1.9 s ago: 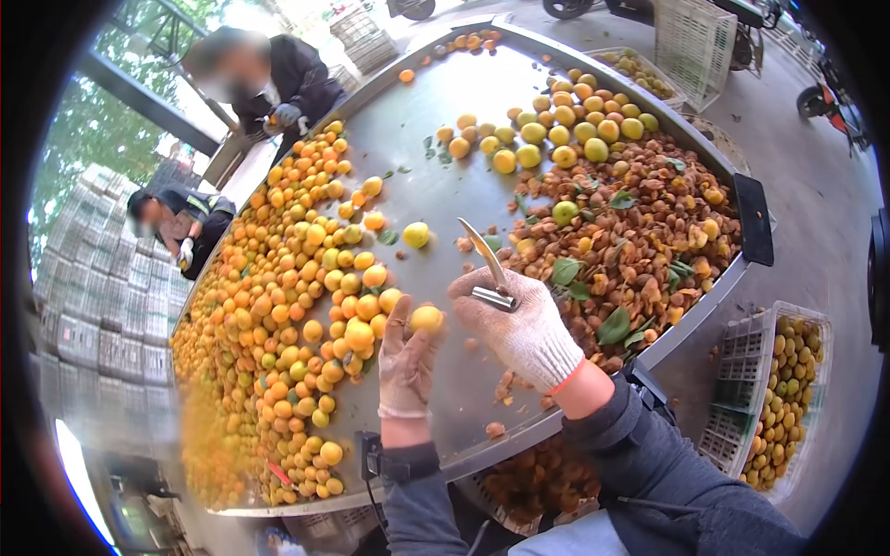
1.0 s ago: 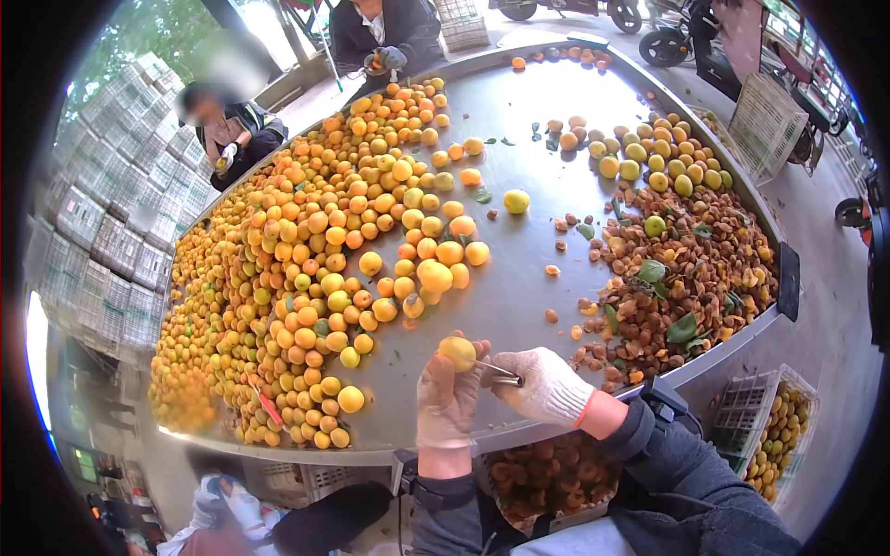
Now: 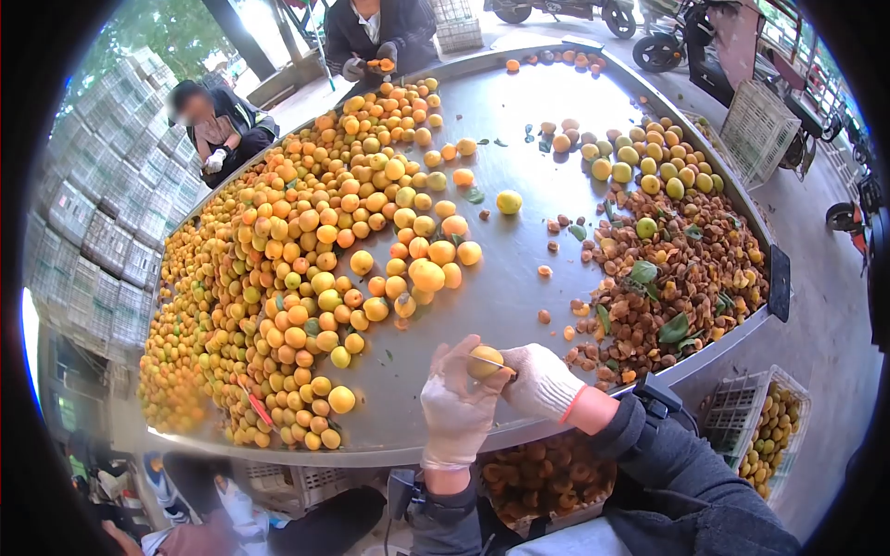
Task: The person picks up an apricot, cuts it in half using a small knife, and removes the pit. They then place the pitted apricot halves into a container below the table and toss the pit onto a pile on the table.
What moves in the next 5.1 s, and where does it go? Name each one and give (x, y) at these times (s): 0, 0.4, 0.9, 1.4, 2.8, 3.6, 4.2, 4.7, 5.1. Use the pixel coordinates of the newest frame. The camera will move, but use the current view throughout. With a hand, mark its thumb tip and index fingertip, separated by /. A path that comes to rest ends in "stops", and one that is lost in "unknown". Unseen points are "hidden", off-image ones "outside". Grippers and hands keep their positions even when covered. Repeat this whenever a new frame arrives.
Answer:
small curved knife: (501, 367) (504, 372) (502, 373) (503, 372) (499, 369) (506, 370) (500, 364) (508, 366) (544, 317)
yellow apricot: (483, 363) (484, 365) (481, 365) (483, 366) (480, 360) (490, 367) (484, 364) (465, 358) (503, 352)
left hand: (499, 371)/(473, 339) (505, 370)/(485, 342) (507, 373)/(480, 338) (502, 369)/(486, 337) (508, 369)/(480, 335) (522, 373)/(474, 323) (500, 373)/(479, 340) (487, 361)/(459, 326) (497, 359)/(479, 324)
right hand: (493, 379)/(484, 371) (492, 379)/(480, 369) (491, 382)/(482, 369) (491, 382)/(482, 374) (494, 394)/(491, 391) (500, 389)/(484, 380) (497, 390)/(490, 388) (509, 387)/(502, 391) (521, 344)/(513, 335)

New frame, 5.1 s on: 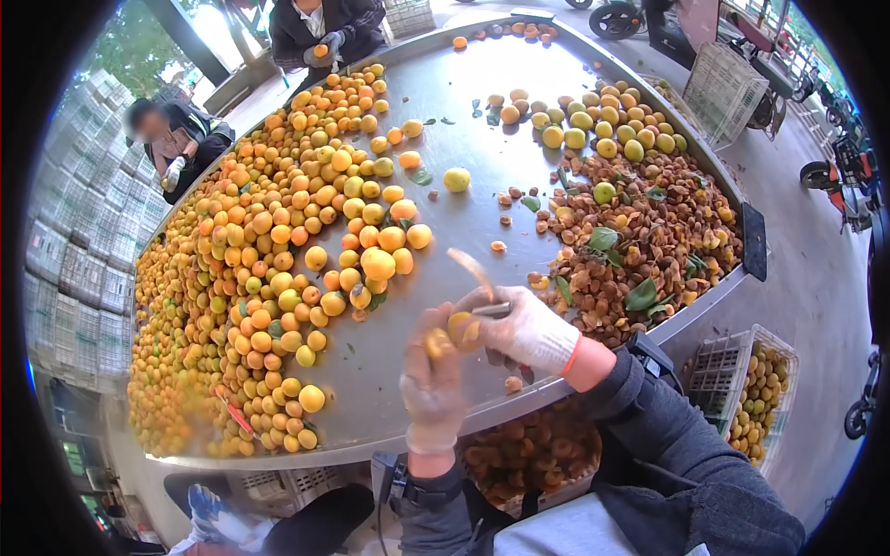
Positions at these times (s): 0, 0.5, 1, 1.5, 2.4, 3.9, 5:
small curved knife: (489, 296) (546, 273) (534, 308) (522, 271) (465, 363) (465, 345) (461, 354)
yellow apricot: (451, 336) (440, 358) (483, 359) (471, 371) (437, 347) hidden hidden
large orange apricot: (377, 264) (377, 264) (377, 264) (377, 264) (377, 264) (401, 332) (436, 346)
left hand: (444, 344)/(425, 310) (413, 338)/(446, 321) (455, 333)/(479, 325) (459, 340)/(482, 339) (415, 336)/(441, 319) (369, 337)/(406, 306) (439, 344)/(427, 322)
right hand: (465, 327)/(460, 318) (510, 301)/(482, 277) (479, 303)/(470, 281) (491, 265)/(483, 252) (468, 364)/(451, 352) (469, 359)/(455, 347) (461, 362)/(446, 352)

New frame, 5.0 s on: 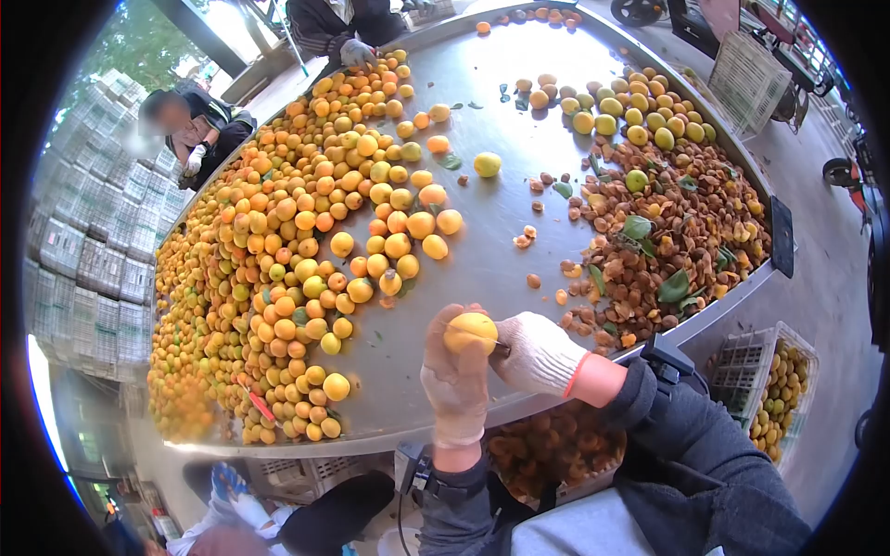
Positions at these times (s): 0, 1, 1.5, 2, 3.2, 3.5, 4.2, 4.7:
small curved knife: (494, 343) (521, 313) (536, 301) (623, 249) (543, 280) (511, 284) (589, 239) (578, 244)
large orange apricot: (470, 335) (504, 333) (448, 349) (503, 349) (464, 338) (473, 337) hidden hidden
orange-yellow apricot: (449, 221) (449, 221) (449, 221) (449, 221) (449, 221) (449, 221) (449, 221) (471, 240)
left hand: (474, 334)/(461, 310) (526, 350)/(477, 291) (418, 338)/(431, 306) (471, 326)/(482, 303) (448, 322)/(450, 303) (445, 326)/(456, 305) (457, 238)/(451, 211) (462, 251)/(461, 224)
right hand: (493, 352)/(478, 341) (507, 345)/(501, 309) (527, 347)/(503, 327) (583, 245)/(576, 229) (507, 291)/(498, 275) (510, 293)/(520, 285) (566, 255)/(562, 245) (553, 265)/(550, 250)

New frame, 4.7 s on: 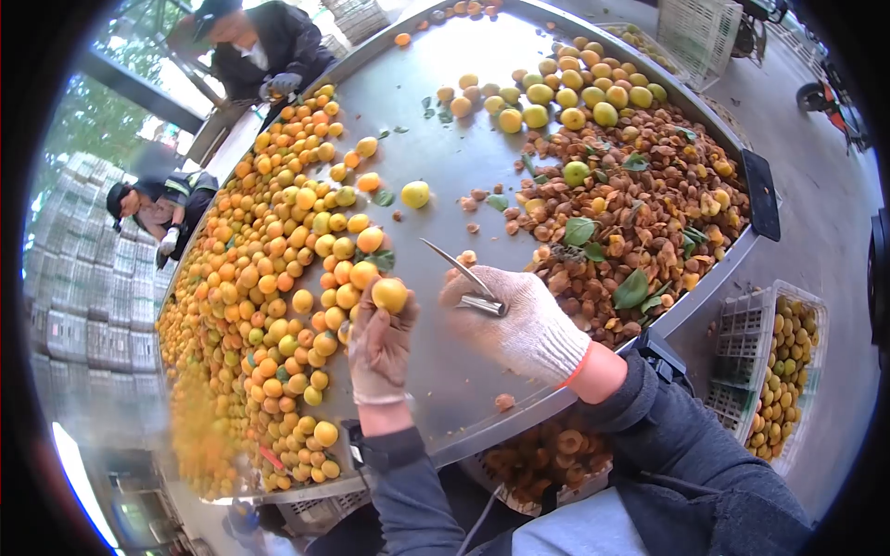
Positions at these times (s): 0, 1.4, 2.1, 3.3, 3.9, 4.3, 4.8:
small curved knife: (481, 289) (428, 398) (431, 392) (443, 390) (431, 393) (439, 388) (430, 388)
orange-yellow apricot: (389, 295) (387, 386) (398, 387) (405, 394) (391, 402) (403, 397) (399, 393)
left hand: (379, 311)/(379, 280) (359, 404)/(391, 359) (409, 394)/(392, 365) (436, 405)/(389, 375) (402, 413)/(386, 369) (432, 404)/(393, 375) (424, 401)/(394, 366)
right hand: (454, 320)/(451, 303) (444, 401)/(416, 384) (433, 394)/(416, 383) (439, 400)/(423, 391) (425, 410)/(411, 402) (441, 411)/(428, 402) (432, 415)/(430, 410)

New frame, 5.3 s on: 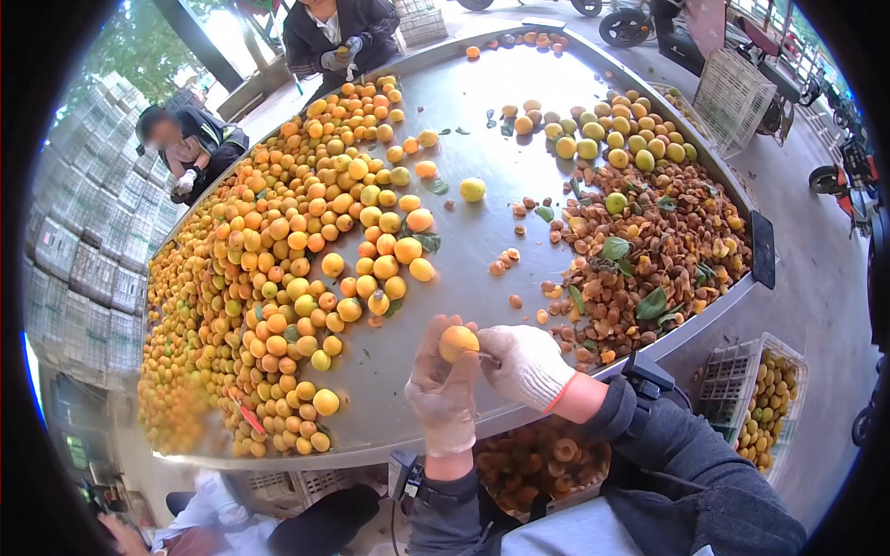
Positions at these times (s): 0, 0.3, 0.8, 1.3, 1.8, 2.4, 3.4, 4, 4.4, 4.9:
small curved knife: (484, 356) (475, 355) (475, 355) (481, 365) (477, 316) (492, 323) (477, 330) (503, 303) (527, 295) (586, 289)
orange-yellow apricot: (459, 343) (452, 345) (453, 346) (450, 347) (439, 352) (400, 346) (447, 353) (481, 350) (466, 372) (505, 365)
left hand: (478, 353)/(441, 320) (476, 354)/(408, 319) (475, 357)/(440, 326) (472, 353)/(444, 331) (464, 350)/(430, 335) (417, 348)/(386, 326) (446, 353)/(442, 329) (439, 365)/(483, 350) (435, 347)/(470, 334) (490, 345)/(508, 340)
right hand: (481, 356)/(473, 347) (468, 370)/(455, 363) (471, 364)/(458, 356) (470, 376)/(467, 381) (480, 373)/(464, 354) (480, 358)/(471, 363) (453, 352)/(454, 338) (478, 339)/(471, 335) (491, 313)/(477, 300) (530, 287)/(523, 270)

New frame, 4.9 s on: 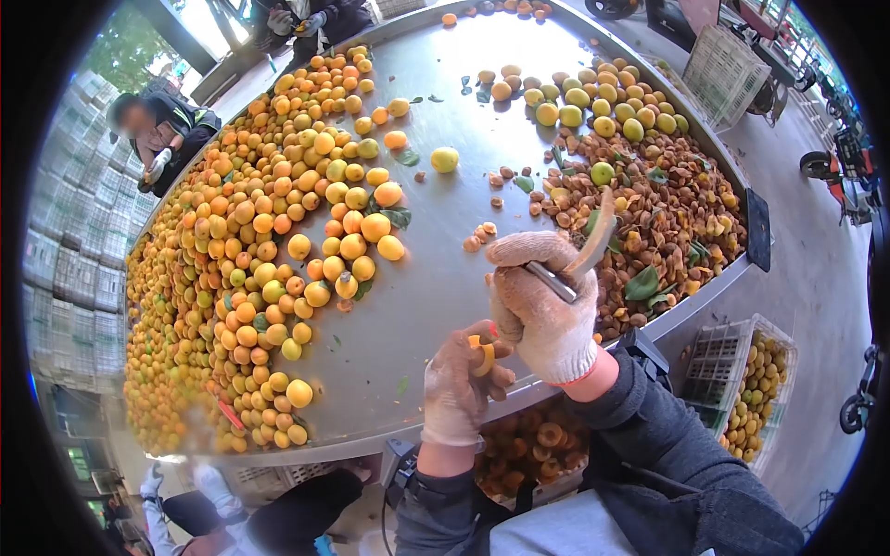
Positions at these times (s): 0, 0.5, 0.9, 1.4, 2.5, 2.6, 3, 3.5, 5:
small curved knife: (572, 274) (528, 252) (517, 314) (533, 255) (455, 330) (472, 307) (446, 341) (527, 249) (437, 350)
orange-yellow apricot: (480, 354) (473, 371) (475, 361) (477, 348) (422, 346) (412, 347) (436, 334) hidden hidden
blemished yellow apricot: (346, 285) (346, 285) (346, 285) (346, 285) (346, 285) (346, 285) (346, 285) (346, 285) (403, 339)
left hand: (462, 334)/(484, 325) (455, 337)/(473, 344) (453, 340)/(465, 341) (463, 323)/(476, 312) (402, 337)/(407, 313) (398, 339)/(401, 316) (431, 339)/(425, 318) (411, 351)/(400, 327) (386, 345)/(402, 318)
right hand: (504, 272)/(496, 251) (484, 259)/(475, 244) (455, 318)/(441, 304) (485, 261)/(478, 246) (446, 337)/(445, 318) (452, 318)/(457, 303) (447, 348)/(446, 321) (497, 279)/(492, 262) (438, 365)/(428, 348)

